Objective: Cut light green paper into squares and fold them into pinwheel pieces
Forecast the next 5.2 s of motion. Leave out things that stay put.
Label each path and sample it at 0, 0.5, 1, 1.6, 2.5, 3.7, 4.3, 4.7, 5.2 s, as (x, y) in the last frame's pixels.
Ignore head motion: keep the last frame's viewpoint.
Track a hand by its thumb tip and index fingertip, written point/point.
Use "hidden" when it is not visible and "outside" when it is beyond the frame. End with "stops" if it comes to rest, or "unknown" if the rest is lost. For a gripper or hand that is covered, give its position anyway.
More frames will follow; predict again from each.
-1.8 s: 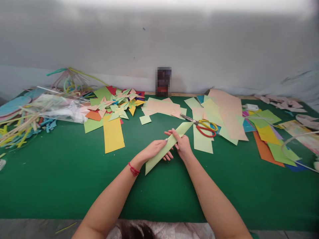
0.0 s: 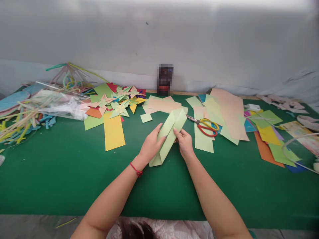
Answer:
creased light green paper sheet: (167, 137) (167, 136) (168, 134) (168, 132) (164, 142) (167, 142) (162, 142) (162, 145) (162, 145)
left hand: (165, 137)/(163, 124) (164, 137)/(164, 124) (164, 138)/(164, 125) (163, 137)/(165, 125) (165, 143)/(164, 134) (145, 137)/(144, 134) (148, 153)/(151, 151) (143, 146)/(141, 149) (159, 150)/(164, 149)
right hand: (175, 129)/(172, 130) (171, 132)/(171, 129) (173, 130)/(181, 120) (172, 132)/(189, 122) (169, 137)/(170, 141) (191, 145)/(190, 149) (180, 141)/(180, 146) (178, 139)/(184, 145) (178, 138)/(182, 144)

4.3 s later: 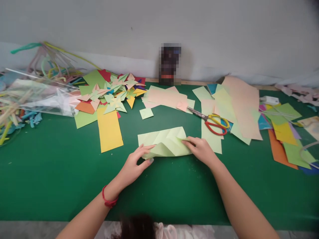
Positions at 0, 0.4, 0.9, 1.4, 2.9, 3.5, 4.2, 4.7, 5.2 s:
left hand: (148, 158)/(152, 154) (143, 148)/(140, 150) (161, 153)/(167, 151) (171, 157)/(176, 145) (173, 154)/(177, 146) (176, 155)/(183, 146) (176, 155)/(184, 145) unknown
right hand: (184, 141)/(185, 146) (182, 139)/(189, 146) (182, 138)/(186, 144) (183, 137)/(187, 143) (184, 135)/(189, 141) (186, 136)/(189, 142) (184, 137)/(187, 139) (184, 134)/(186, 138) (183, 133)/(185, 136)

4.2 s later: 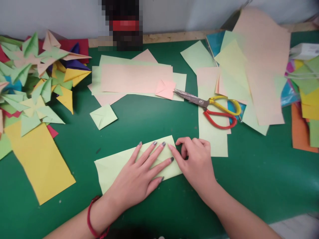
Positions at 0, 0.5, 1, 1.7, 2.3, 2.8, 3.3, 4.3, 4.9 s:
creased light green paper sheet: (139, 164) (138, 165) (137, 164) (138, 165) (139, 166) (140, 163) (142, 167) (135, 165) (161, 142)
right hand: (172, 147)/(176, 146) (172, 142)/(176, 147) (170, 141)/(173, 142) (166, 148)/(167, 132) (167, 146)/(169, 127) (167, 146)/(169, 127) (166, 147)/(170, 128) (183, 177)/(178, 140) (166, 155)/(155, 147)

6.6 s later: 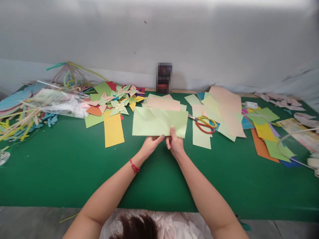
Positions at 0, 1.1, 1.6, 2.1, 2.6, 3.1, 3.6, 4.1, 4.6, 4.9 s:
creased light green paper sheet: (160, 122) (165, 119) (164, 126) (164, 134) (165, 135) (161, 128) (165, 124) (167, 134) (164, 129) (162, 131)
left hand: (164, 135)/(166, 129) (145, 122)/(149, 122) (145, 124)/(146, 120) (147, 125)/(148, 125) (147, 125)/(149, 126) (145, 124)/(147, 124) (149, 125)/(151, 125) (150, 126)/(154, 128) (158, 131)/(158, 131) (155, 128)/(156, 130)
right hand: (173, 127)/(167, 131) (182, 123)/(175, 128) (180, 126)/(178, 131) (183, 127)/(180, 125) (182, 128)/(178, 125) (179, 133)/(176, 128) (174, 126)/(172, 131) (175, 132)/(177, 141) (169, 131)/(167, 134) (169, 133)/(168, 136)

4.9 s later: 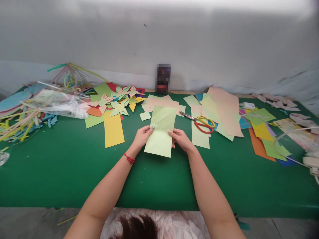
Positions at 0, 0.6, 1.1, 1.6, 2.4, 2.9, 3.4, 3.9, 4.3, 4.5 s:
creased light green paper sheet: (161, 131) (162, 133) (164, 133) (161, 133) (166, 125) (164, 130) (165, 134) (164, 139) (162, 142) (163, 146)
left hand: (154, 128)/(156, 130) (154, 129)/(157, 130) (153, 131)/(158, 126) (152, 128)/(156, 124) (158, 131)/(156, 127) (157, 131)/(153, 133) (156, 131)/(155, 131) (156, 132)/(156, 134) (155, 131)/(155, 135) (157, 134)/(158, 138)
right hand: (168, 132)/(167, 136) (171, 132)/(166, 131) (172, 132)/(168, 127) (174, 133)/(171, 135) (171, 128)/(170, 124) (176, 127)/(175, 119) (170, 130)/(168, 127) (173, 131)/(170, 131) (171, 135)/(169, 139) (171, 138)/(168, 139)

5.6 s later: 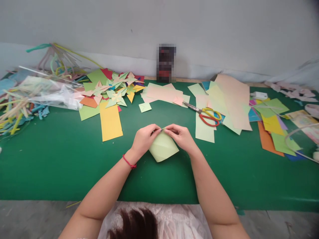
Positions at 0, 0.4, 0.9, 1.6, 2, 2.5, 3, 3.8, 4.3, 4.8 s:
creased light green paper sheet: (163, 146) (164, 147) (164, 146) (163, 145) (163, 145) (163, 145) (164, 145) (171, 139) (170, 137) (168, 135)
right hand: (166, 131)/(164, 132) (166, 130)/(164, 131) (165, 130)/(164, 131) (166, 130)/(164, 130) (166, 130)/(164, 130) (166, 130)/(164, 130) (166, 130)/(164, 130) (178, 123)/(176, 126) (179, 121)/(178, 124) (181, 121)/(179, 123)

